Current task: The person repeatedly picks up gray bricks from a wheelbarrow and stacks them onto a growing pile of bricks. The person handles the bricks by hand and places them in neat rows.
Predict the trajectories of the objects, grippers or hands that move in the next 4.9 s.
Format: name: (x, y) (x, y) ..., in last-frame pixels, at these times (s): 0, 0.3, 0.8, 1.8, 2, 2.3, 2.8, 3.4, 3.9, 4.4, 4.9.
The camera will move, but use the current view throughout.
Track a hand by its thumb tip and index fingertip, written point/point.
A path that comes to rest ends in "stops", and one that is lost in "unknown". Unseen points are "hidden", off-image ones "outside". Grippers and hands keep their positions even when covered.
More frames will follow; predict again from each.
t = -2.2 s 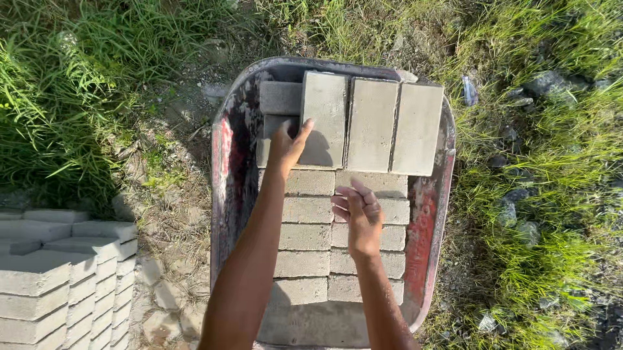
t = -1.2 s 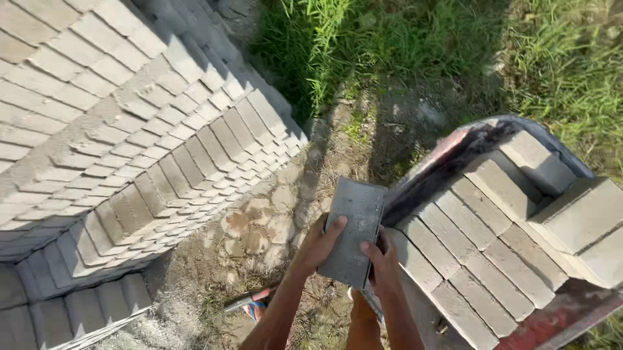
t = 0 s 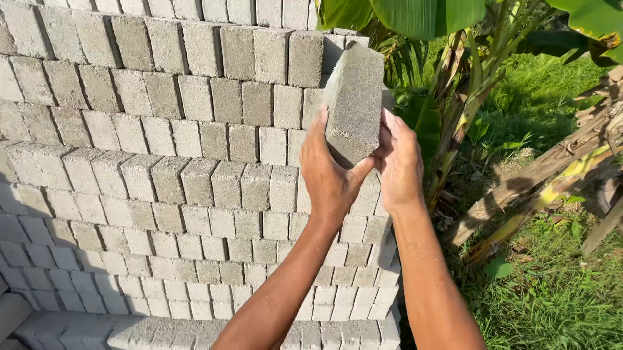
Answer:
gray concrete brick: (352, 102) (348, 67) (337, 69) hidden hidden hidden hidden hidden hidden hidden hidden
left hand: (373, 155)/(325, 112) (340, 84)/(326, 52) (316, 79)/(303, 78) outside unknown
right hand: (395, 115)/(375, 103) (345, 76)/(355, 53) (343, 67)/(354, 78) outside outside outside outside unknown

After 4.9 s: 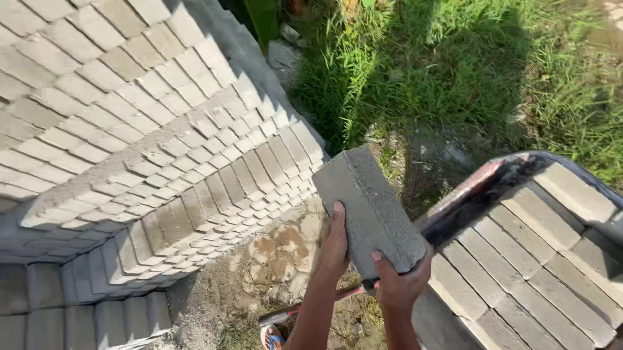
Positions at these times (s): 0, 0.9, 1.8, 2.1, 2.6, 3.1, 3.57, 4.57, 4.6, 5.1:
gray concrete brick: (370, 212) outside outside hidden hidden hidden hidden hidden hidden hidden
gray concrete brick: outside outside outside outside outside outside outside (211, 199) (197, 205) (61, 287)
left hand: (337, 205)/(325, 214) outside outside outside (366, 206)/(376, 207) outside outside (217, 218)/(197, 215) (202, 224)/(181, 221) (73, 296)/(50, 308)
right hand: (375, 252)/(409, 237) outside outside outside (415, 254)/(418, 244) outside outside (210, 226)/(228, 204) (197, 226)/(214, 207) (40, 297)/(78, 276)

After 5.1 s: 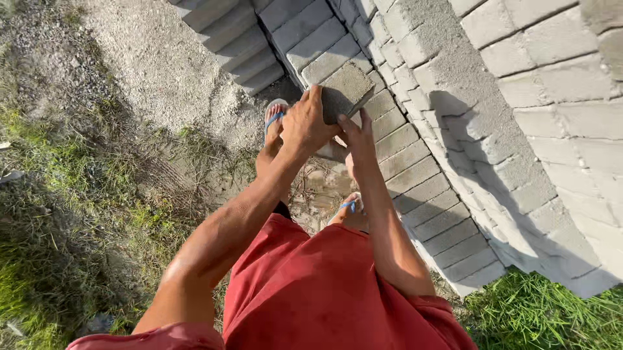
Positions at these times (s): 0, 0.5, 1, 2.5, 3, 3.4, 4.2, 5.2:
gray concrete brick: (346, 92) outside outside hidden hidden hidden hidden outside
gray concrete brick: outside outside outside outside outside outside outside (293, 33)
left hand: (339, 128)/(319, 93) (267, 11)/(264, 34) (264, 23)/(258, 25) outside outside outside outside (283, 76)/(274, 92)
right hand: (338, 113)/(361, 108) outside/(304, 0) outside outside outside outside outside (284, 37)/(319, 45)

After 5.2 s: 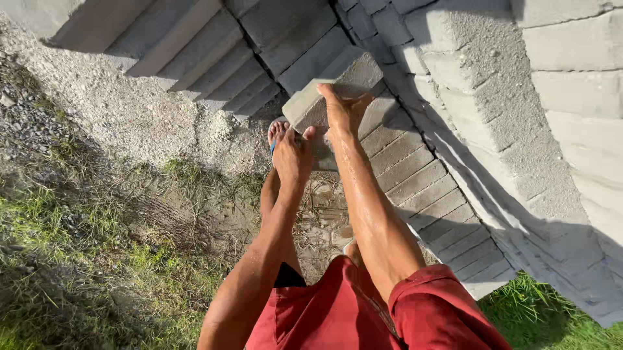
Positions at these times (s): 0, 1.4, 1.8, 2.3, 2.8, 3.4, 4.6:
gray concrete brick: outside outside outside outside outside outside (416, 231)
left hand: (312, 129)/(298, 143) outside outside outside outside outside (332, 191)/(341, 187)
right hand: (314, 88)/(353, 89) outside outside outside outside outside (406, 227)/(421, 213)

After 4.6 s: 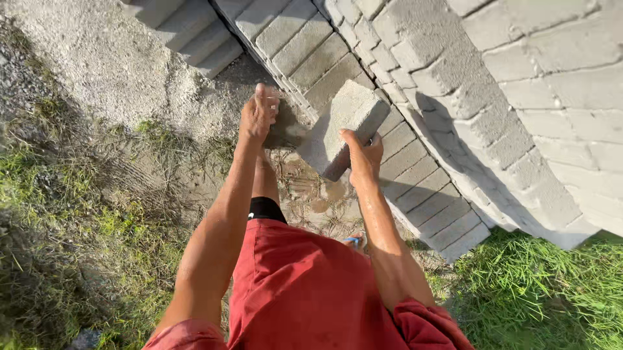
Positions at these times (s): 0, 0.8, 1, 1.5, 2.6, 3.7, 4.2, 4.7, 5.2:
gray concrete brick: (343, 128) outside outside stops
gray concrete brick: hidden hidden hidden hidden outside outside outside (367, 200) (267, 20)
left hand: (259, 84)/(279, 99) outside/(228, 8) (278, 46)/(271, 58) (416, 316)/(411, 304) outside outside outside/(462, 330) (301, 173)/(306, 170) (227, 41)/(236, 58)
right hand: (337, 131)/(359, 130) outside (296, 39)/(295, 36) outside outside outside outside (360, 210)/(380, 200) (251, 13)/(275, 26)

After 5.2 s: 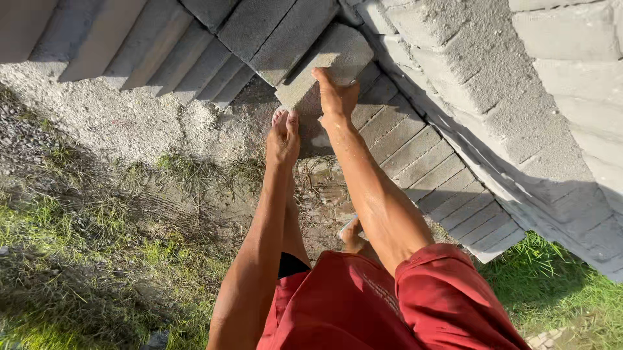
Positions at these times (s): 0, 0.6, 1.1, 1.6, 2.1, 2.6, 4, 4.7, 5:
gray concrete brick: outside outside outside outside outside outside outside (511, 319) (408, 189)
left hand: (294, 111)/(294, 113) (368, 154)/(359, 157) outside outside outside outside outside (492, 306)/(471, 280) (339, 180)/(346, 175)
right hand: (310, 64)/(332, 67) (397, 160)/(398, 154) outside outside outside outside outside (509, 335)/(516, 318) (403, 197)/(417, 194)

